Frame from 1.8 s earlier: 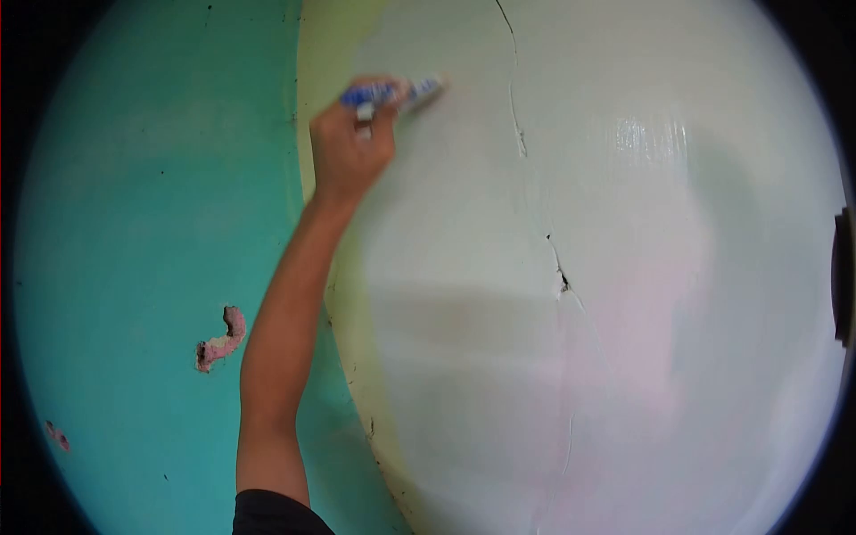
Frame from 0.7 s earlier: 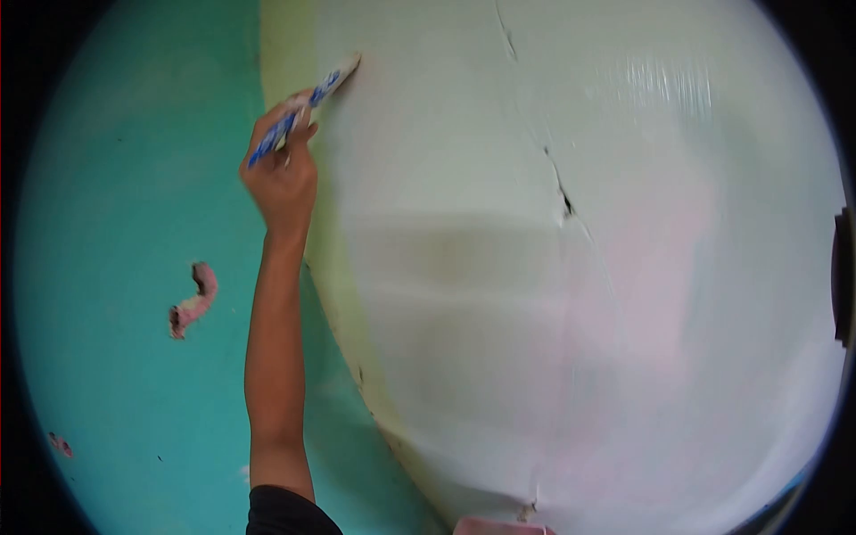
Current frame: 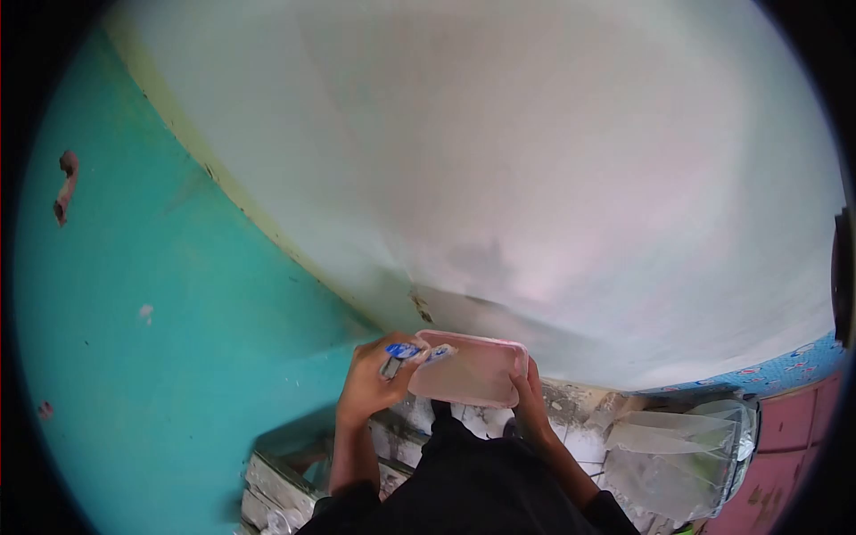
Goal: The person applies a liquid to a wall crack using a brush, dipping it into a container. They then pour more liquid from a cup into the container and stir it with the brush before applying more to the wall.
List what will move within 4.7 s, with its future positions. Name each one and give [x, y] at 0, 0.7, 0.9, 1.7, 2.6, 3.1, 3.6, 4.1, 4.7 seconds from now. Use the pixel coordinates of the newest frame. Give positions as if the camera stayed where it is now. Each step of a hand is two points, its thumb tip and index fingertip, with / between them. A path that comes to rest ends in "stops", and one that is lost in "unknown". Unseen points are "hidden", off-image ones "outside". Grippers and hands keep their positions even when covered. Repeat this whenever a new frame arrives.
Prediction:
blue-handled paintbrush: [420, 353] [485, 424] [485, 450] [402, 518] outside outside outside outside outside
pink rectangular plastic container: [468, 369] [502, 413] [487, 424] [396, 499] [376, 521] [375, 527] [364, 533] outside outside
clear plastic cup: hidden [279, 523] [279, 523] [279, 523] [300, 519] [308, 513] [308, 521] outside outside
left hand: [414, 356]/[417, 345] [484, 436]/[489, 419] [484, 465]/[491, 452] outside/[313, 530] [316, 526]/[276, 519] outside/[312, 524] outside/[317, 530] outside outside
right hand: [513, 371]/[513, 350] [544, 409]/[536, 387] [530, 421]/[522, 400] [433, 504]/[433, 479] [408, 529]/[410, 503] [408, 533]/[411, 505] outside/[396, 513] outside outside

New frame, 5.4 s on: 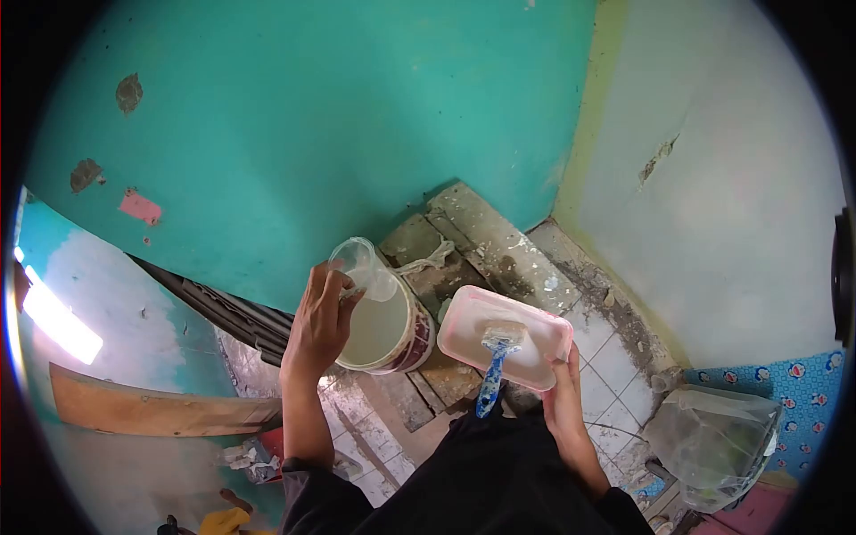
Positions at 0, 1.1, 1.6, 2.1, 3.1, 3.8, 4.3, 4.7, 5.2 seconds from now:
blue-handled paintbrush: [498, 364] [486, 362] [494, 360] [536, 351] [620, 311] [630, 298] [624, 274] [621, 263] [622, 262]
pink rectangular plastic container: [506, 338] [496, 338] [505, 337] [545, 327] [629, 289] [637, 278] [629, 254] [625, 243] [626, 243]
clear plastic cup: [361, 269] hidden [355, 289] [458, 270] [613, 235] [604, 228] [500, 215] [491, 227] [492, 227]
left hand: [356, 295]/[346, 278] [380, 325]/[375, 311] [356, 311]/[342, 293] [449, 302]/[434, 288] [599, 260]/[610, 238] [598, 249]/[598, 234] [508, 229]/[499, 227] [501, 242]/[491, 238] [509, 243]/[497, 229]
right hand: [551, 358]/[557, 331] [536, 362]/[547, 335] [546, 360]/[556, 334] [588, 348]/[592, 324] [665, 310]/[660, 293] [672, 295]/[666, 280] [665, 269]/[659, 257] [661, 258]/[655, 246] [661, 257]/[655, 244]

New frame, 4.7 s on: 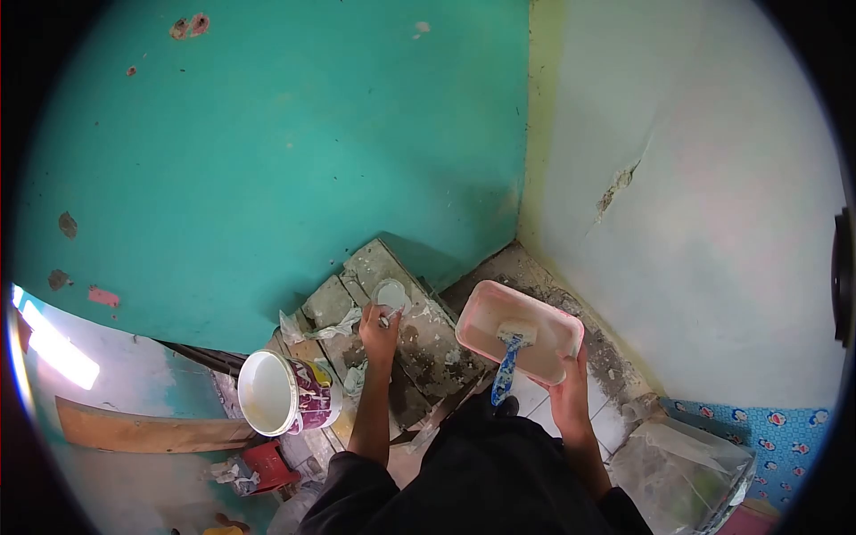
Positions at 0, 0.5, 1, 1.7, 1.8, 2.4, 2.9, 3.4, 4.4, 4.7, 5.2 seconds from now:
blue-handled paintbrush: [511, 356] [510, 356] [510, 353] [539, 321] [544, 306] [621, 319] [632, 302] [623, 293] [606, 282] [632, 309] [615, 293]
pink rectangular plastic container: [520, 332] [520, 332] [521, 331] [544, 318] [556, 317] [597, 319] [616, 318] [613, 316] [604, 312] [608, 311] [617, 312]
left hand: [399, 315]/[386, 313] [405, 317]/[389, 305] [406, 313]/[381, 297] [529, 329]/[545, 316] [538, 313]/[549, 297] [623, 325]/[620, 315] [638, 307]/[633, 301] [626, 299]/[624, 288] [606, 287]/[605, 273] [636, 312]/[634, 306] [618, 295]/[614, 291]
right hand: [562, 355]/[566, 330] [561, 354]/[565, 329] [562, 353]/[567, 329] [577, 346]/[586, 323] [588, 345]/[596, 323] [631, 346]/[632, 328] [650, 344]/[648, 328] [644, 341]/[646, 321] [636, 336]/[638, 318] [643, 335]/[643, 318] [649, 337]/[645, 318]

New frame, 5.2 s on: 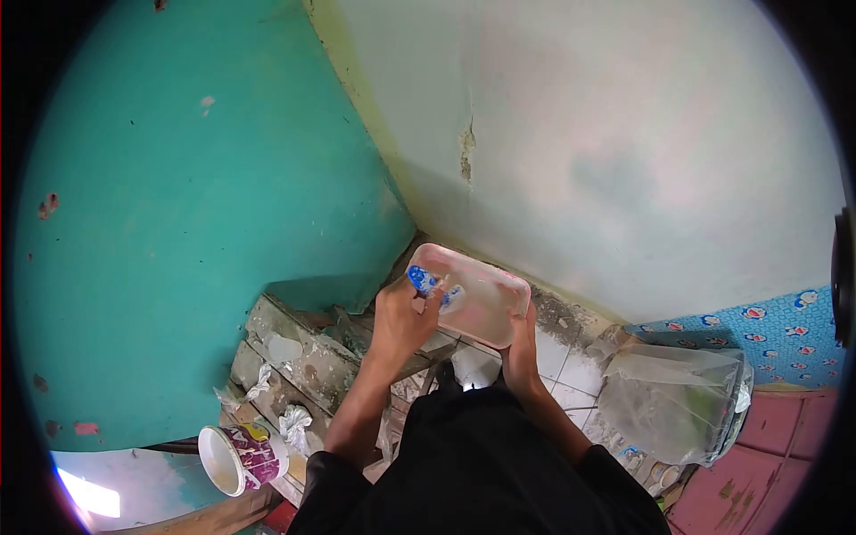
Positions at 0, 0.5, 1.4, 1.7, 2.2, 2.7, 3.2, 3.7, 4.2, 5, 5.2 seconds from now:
blue-handled paintbrush: [435, 286] [424, 286] [459, 298] [461, 300] [426, 275] [474, 304] [431, 287] [424, 288] [442, 287] [485, 299] [474, 302]
left hand: [439, 287]/[433, 285] [426, 292]/[422, 277] [463, 302]/[455, 300] [466, 303]/[461, 297] [430, 278]/[429, 270] [473, 310]/[472, 297] [437, 289]/[432, 283] [425, 287]/[422, 279] [446, 290]/[441, 282] [492, 303]/[485, 301] [481, 301]/[476, 299]

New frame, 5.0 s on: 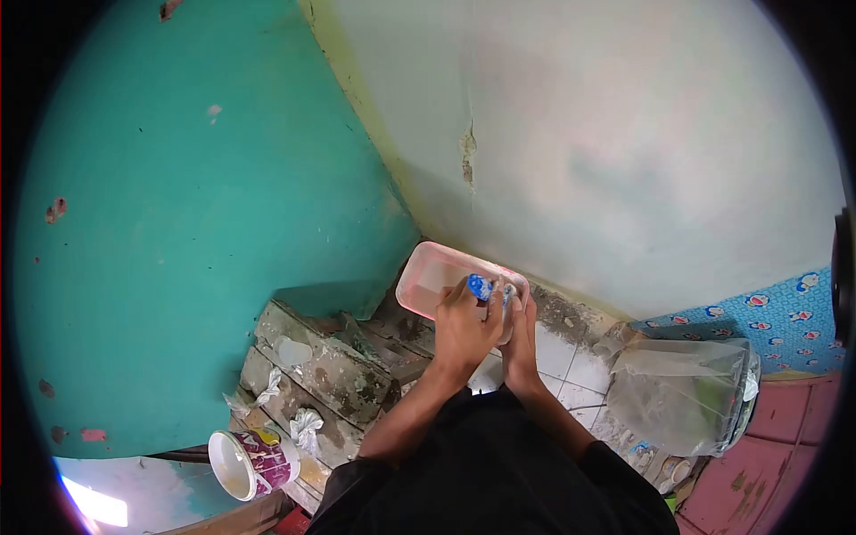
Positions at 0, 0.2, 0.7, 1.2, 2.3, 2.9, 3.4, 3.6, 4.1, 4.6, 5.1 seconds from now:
blue-handled paintbrush: [492, 290] [482, 294] [426, 267] [492, 293] [432, 286] [482, 312] [462, 293] [415, 293] [376, 313] [356, 322] [345, 328]
pink rectangular plastic container: [463, 292] [471, 290] [474, 292] [462, 294] [474, 295] [471, 300] [469, 304] [470, 306] [447, 315] [410, 321] [398, 325]
left hand: [498, 294]/[492, 292] [488, 293]/[484, 291] [429, 272]/[428, 260] [496, 297]/[495, 288] [433, 289]/[429, 283] [490, 310]/[484, 308] [467, 296]/[461, 294] [415, 284]/[407, 282] [365, 307]/[366, 303] [282, 348]/[251, 348] [300, 347]/[269, 347]
right hand: [518, 303]/[515, 284] [525, 301]/[519, 285] [525, 303]/[518, 285] [517, 303]/[513, 285] [525, 307]/[521, 288] [527, 310]/[519, 291] [523, 315]/[519, 295] [522, 317]/[517, 296] [494, 328]/[496, 306] [453, 331]/[457, 308] [441, 333]/[443, 312]

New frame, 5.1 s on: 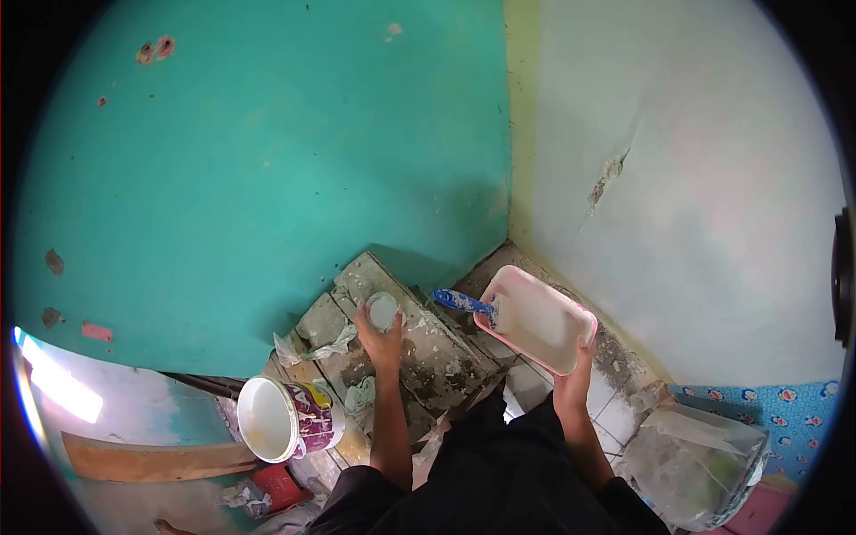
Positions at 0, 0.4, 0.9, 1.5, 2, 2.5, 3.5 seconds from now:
blue-handled paintbrush: [476, 306] [485, 324] [507, 350] [545, 345] [550, 345] [546, 346] [530, 350]
pink rectangular plastic container: [536, 320] [549, 329] [571, 340] [609, 332] [612, 330] [608, 331] [592, 335]
clear plastic cup: [383, 312] [391, 297] [493, 260] [593, 275] [609, 278] [602, 274] [428, 267]
left hand: [400, 312]/[363, 302] [410, 302]/[373, 277] [510, 284]/[495, 215] [587, 306]/[626, 244] [602, 310]/[646, 250] [598, 304]/[638, 249] [449, 278]/[412, 232]
right hand: [584, 339]/[580, 320] [596, 343]/[591, 321] [621, 339]/[610, 320] [658, 333]/[644, 314] [661, 331]/[648, 310] [658, 330]/[644, 310] [641, 334]/[627, 313]

